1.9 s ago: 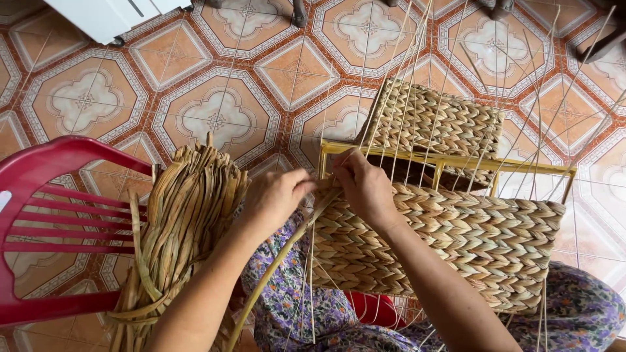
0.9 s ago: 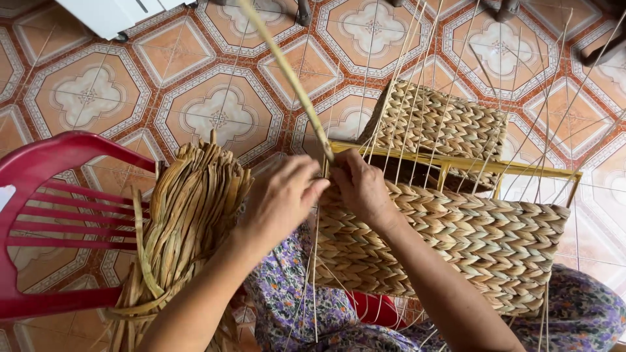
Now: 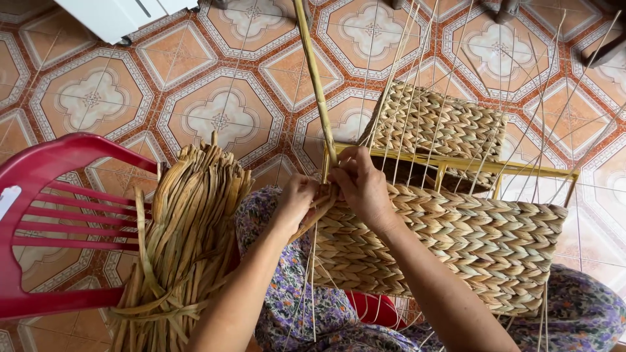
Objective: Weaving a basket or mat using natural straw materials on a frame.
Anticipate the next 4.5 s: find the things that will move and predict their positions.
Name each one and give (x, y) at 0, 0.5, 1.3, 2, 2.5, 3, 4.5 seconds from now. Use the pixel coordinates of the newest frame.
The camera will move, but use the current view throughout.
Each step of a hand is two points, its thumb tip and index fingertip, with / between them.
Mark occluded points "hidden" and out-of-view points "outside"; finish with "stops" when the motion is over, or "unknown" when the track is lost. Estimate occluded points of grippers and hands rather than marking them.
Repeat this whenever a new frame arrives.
long yellowish straw strand: (315, 83) (331, 102) (294, 161) (288, 155) (245, 144) (192, 140) (215, 117)
tan straw strand: (311, 217) (304, 217) (284, 221) (284, 221) (284, 221) (255, 214) hidden
left hand: (318, 181)/(322, 195) (316, 174)/(323, 166) (294, 163)/(300, 160) (267, 165)/(268, 162) (231, 168)/(198, 144) (317, 212)/(305, 193) (320, 167)/(342, 180)
right hand: (336, 169)/(343, 158) (335, 183)/(328, 169) (379, 187)/(366, 184) (378, 190)/(367, 188) (302, 162)/(306, 158) (296, 170)/(294, 161) (333, 169)/(349, 155)

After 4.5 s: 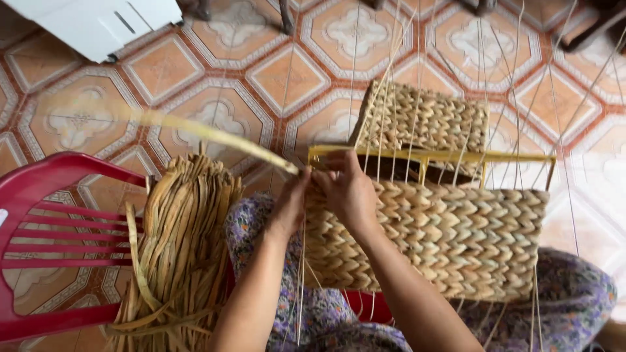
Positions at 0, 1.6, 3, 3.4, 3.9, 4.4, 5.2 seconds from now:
long yellowish straw strand: (201, 130) (206, 175) (200, 191) (187, 201) (232, 168) (181, 170) (181, 170)
tan straw strand: hidden (491, 213) (452, 196) (446, 195) (461, 194) (421, 188) (421, 188)
thin pale cord: hidden hidden hidden hidden hidden outside (565, 351)
left hand: (306, 172)/(329, 183) (317, 176)/(323, 174) (309, 177)/(310, 179) (309, 180)/(308, 180) (320, 181)/(323, 172) (262, 192)/(253, 175) outside/(509, 322)
right hand: (319, 172)/(334, 158) outside (568, 291)/(552, 284) (574, 318)/(566, 313) outside outside outside

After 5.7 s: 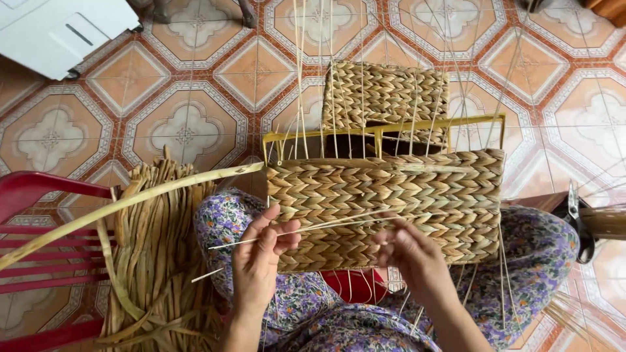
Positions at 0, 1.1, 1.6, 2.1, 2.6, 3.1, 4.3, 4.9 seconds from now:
long yellowish straw strand: (127, 202) (127, 202) (127, 202) (127, 202) (127, 202) (127, 202) (161, 186) (151, 190)
thin pale cord: (308, 229) (287, 313) (227, 272) (266, 283) (302, 293) (282, 240) (252, 224) (189, 239)
thin pale cord: (323, 227) (225, 262) (411, 249) (393, 255) stops
left hand: (269, 233)/(277, 211) (148, 228)/(159, 204) (199, 225)/(210, 203) (244, 249)/(262, 233) (286, 228)/(304, 215) (217, 214)/(245, 211) (211, 177)/(226, 182) (204, 228)/(220, 209)

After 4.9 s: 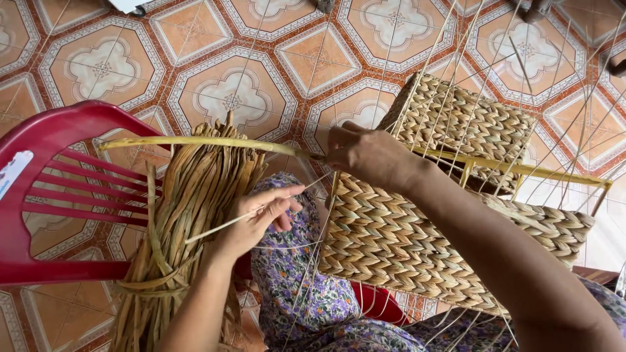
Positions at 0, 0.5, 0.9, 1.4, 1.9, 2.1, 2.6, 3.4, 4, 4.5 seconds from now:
long yellowish straw strand: (210, 142) (258, 144) (263, 146) (300, 209) (423, 188) (487, 94) (474, 135) (419, 183) (444, 189) (446, 187)
tan straw strand: hidden hidden hidden hidden (501, 208) (491, 236) (394, 194) (428, 212) (401, 197) (373, 236)
thin pale cord: (264, 208) (295, 221) (320, 197) (331, 168) (343, 136) (348, 123) (333, 187) (327, 201) (321, 202) (318, 206)
left hand: (287, 205)/(301, 189) (305, 229)/(323, 216) (312, 182)/(316, 168) (335, 170)/(336, 164) (353, 167)/(354, 163) (351, 161)/(351, 155) (357, 152)/(355, 153) (356, 150)/(354, 154) (356, 164)/(353, 157) (367, 170)/(366, 170)
right hand: (345, 163)/(334, 166) (336, 156)/(339, 160) (339, 152)/(340, 154) (335, 152)/(338, 138) (389, 155)/(384, 150) (372, 156)/(369, 155) (388, 161)/(382, 138) (429, 186)/(443, 135) (421, 221)/(422, 209) (401, 255)/(387, 245)

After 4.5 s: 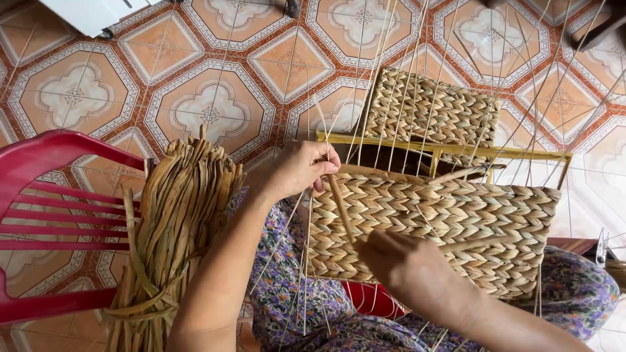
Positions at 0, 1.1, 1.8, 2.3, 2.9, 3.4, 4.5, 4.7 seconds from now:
long yellowish straw strand: (411, 180) (372, 139) (390, 189) (403, 175) (421, 84) (413, 231) (406, 204) (404, 198)
tan straw strand: (350, 235) (350, 175) (380, 173) (383, 190) (387, 209) (385, 178) (422, 119) (431, 105)
thin pale cord: (293, 210) (292, 210) (304, 216) (307, 223) stops
left hand: (338, 170)/(338, 170) (338, 157)/(340, 158) (333, 151)/(332, 146) (361, 177)/(360, 174) (351, 159)/(351, 155) (365, 164)/(370, 165) (370, 163)/(370, 158) (367, 158)/(368, 156)
right hand: (378, 251)/(363, 243) (395, 157)/(382, 160) (406, 192)/(414, 180) (444, 191)/(441, 177) (375, 168)/(373, 167) (405, 194)/(413, 183) (387, 165)/(384, 154) (406, 155)/(397, 158)

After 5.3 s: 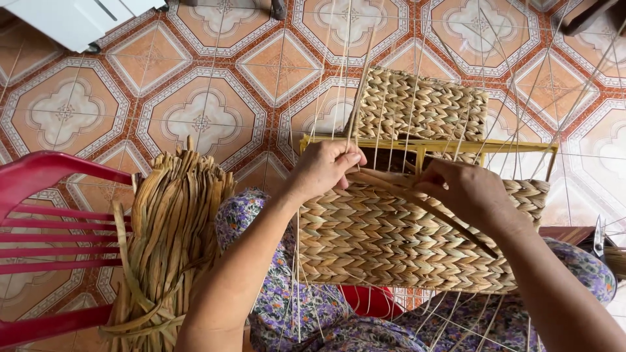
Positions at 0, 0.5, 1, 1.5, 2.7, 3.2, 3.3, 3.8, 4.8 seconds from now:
long yellowish straw strand: (391, 178) (394, 178) (398, 137) (415, 198) (440, 137) (427, 222) (429, 223) (431, 213) (407, 138)
tan straw strand: (435, 212) (424, 193) (415, 176) (406, 159) hidden (409, 174) (416, 182) (417, 182) (400, 179)
left hand: (359, 159)/(360, 163) (372, 184)/(376, 175) (363, 161)/(363, 159) (370, 170)/(370, 166) (381, 165)/(378, 161) (388, 171)/(395, 165) (388, 170)/(394, 167) (381, 165)/(385, 165) (390, 162)/(389, 162)
right hand: (418, 185)/(428, 181) (423, 191)/(406, 187) (386, 169)/(383, 165) (432, 168)/(436, 151) (398, 164)/(395, 159) (427, 183)/(435, 170) (433, 186)/(443, 177) (441, 199)/(445, 189) (415, 170)/(412, 164)

